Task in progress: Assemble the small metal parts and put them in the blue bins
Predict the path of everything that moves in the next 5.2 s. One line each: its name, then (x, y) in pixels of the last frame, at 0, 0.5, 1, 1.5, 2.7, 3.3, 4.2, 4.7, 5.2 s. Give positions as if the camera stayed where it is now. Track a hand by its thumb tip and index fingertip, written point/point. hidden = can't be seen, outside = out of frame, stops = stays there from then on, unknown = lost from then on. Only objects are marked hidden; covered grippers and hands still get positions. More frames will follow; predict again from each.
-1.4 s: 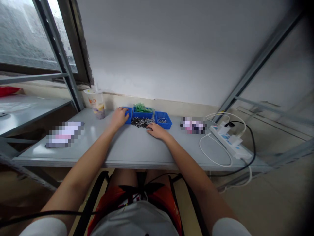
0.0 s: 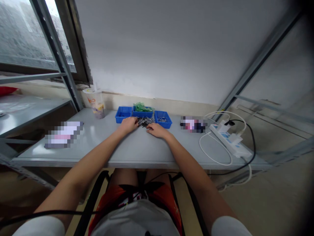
left hand: (137, 123)/(137, 124) (145, 123)/(144, 123) (144, 122)/(144, 123) (145, 122)/(145, 122) (145, 124)/(145, 124) (144, 125)/(144, 125) (144, 123)/(144, 122) (145, 124)/(146, 124) (142, 121)/(143, 122)
right hand: (147, 131)/(146, 129) (147, 124)/(146, 125) (148, 122)/(147, 124) (148, 122)/(146, 124) (147, 123)/(145, 125) (147, 122)/(146, 123) (147, 122)/(145, 124) (147, 123)/(145, 124) (149, 122)/(148, 123)

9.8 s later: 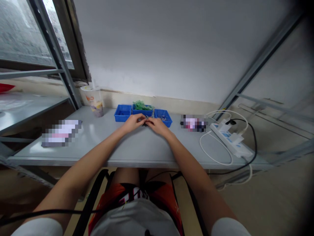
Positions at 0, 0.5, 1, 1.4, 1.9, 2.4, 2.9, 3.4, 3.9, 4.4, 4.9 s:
left hand: (146, 120)/(146, 120) (144, 123)/(145, 123) (143, 120)/(142, 122) (145, 120)/(146, 120) (144, 121)/(144, 121) (144, 121)/(144, 121) (142, 119)/(143, 120) (139, 127)/(141, 128) (141, 124)/(143, 124) (143, 124)/(145, 124) (143, 122)/(144, 122)
right hand: (146, 122)/(145, 124) (147, 121)/(146, 123) (149, 121)/(148, 123) (146, 123)/(145, 126) (146, 120)/(145, 120) (148, 121)/(147, 123) (151, 119)/(149, 120) (154, 117)/(152, 117) (146, 125)/(145, 122) (147, 123)/(145, 122) (147, 122)/(146, 124)

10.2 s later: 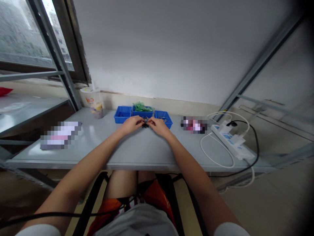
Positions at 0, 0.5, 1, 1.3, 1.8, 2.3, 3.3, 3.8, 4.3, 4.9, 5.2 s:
small metal part assembly: (146, 121) (146, 121) (146, 122) (145, 121) (146, 120) (146, 121) (146, 121) (133, 113) hidden hidden hidden
left hand: (143, 123)/(145, 122) (144, 123)/(145, 122) (143, 123)/(144, 123) (143, 124)/(145, 123) (144, 123)/(144, 123) (143, 124)/(144, 123) (143, 123)/(144, 123) (133, 115)/(134, 114) (136, 121)/(138, 120) (135, 127)/(137, 126) (134, 126)/(136, 126)
right hand: (148, 124)/(147, 124) (148, 124)/(147, 124) (148, 124)/(147, 124) (148, 124)/(147, 124) (148, 123)/(147, 124) (148, 124)/(146, 124) (148, 124)/(147, 124) (148, 125)/(147, 125) (149, 130)/(148, 128) stops

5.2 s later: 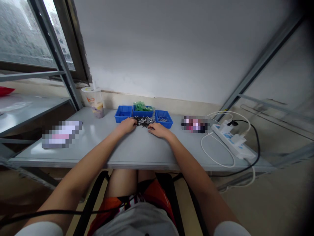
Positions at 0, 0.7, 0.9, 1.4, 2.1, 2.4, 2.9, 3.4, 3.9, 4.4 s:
small dark metal pin part: hidden hidden (138, 119) (147, 120) stops
left hand: (135, 126)/(136, 126) (135, 122)/(137, 123) (137, 120)/(139, 120) (144, 121)/(146, 121) (142, 126)/(142, 128) (143, 122)/(144, 123) (141, 125)/(142, 125) (145, 123)/(146, 122) stops
right hand: (149, 131)/(147, 129) (149, 131)/(147, 129) (149, 129)/(147, 127) (148, 123)/(147, 124) (149, 122)/(147, 124) (148, 123)/(146, 125) (148, 123)/(147, 124) (146, 124)/(146, 127) (147, 122)/(146, 123) (148, 122)/(146, 123)

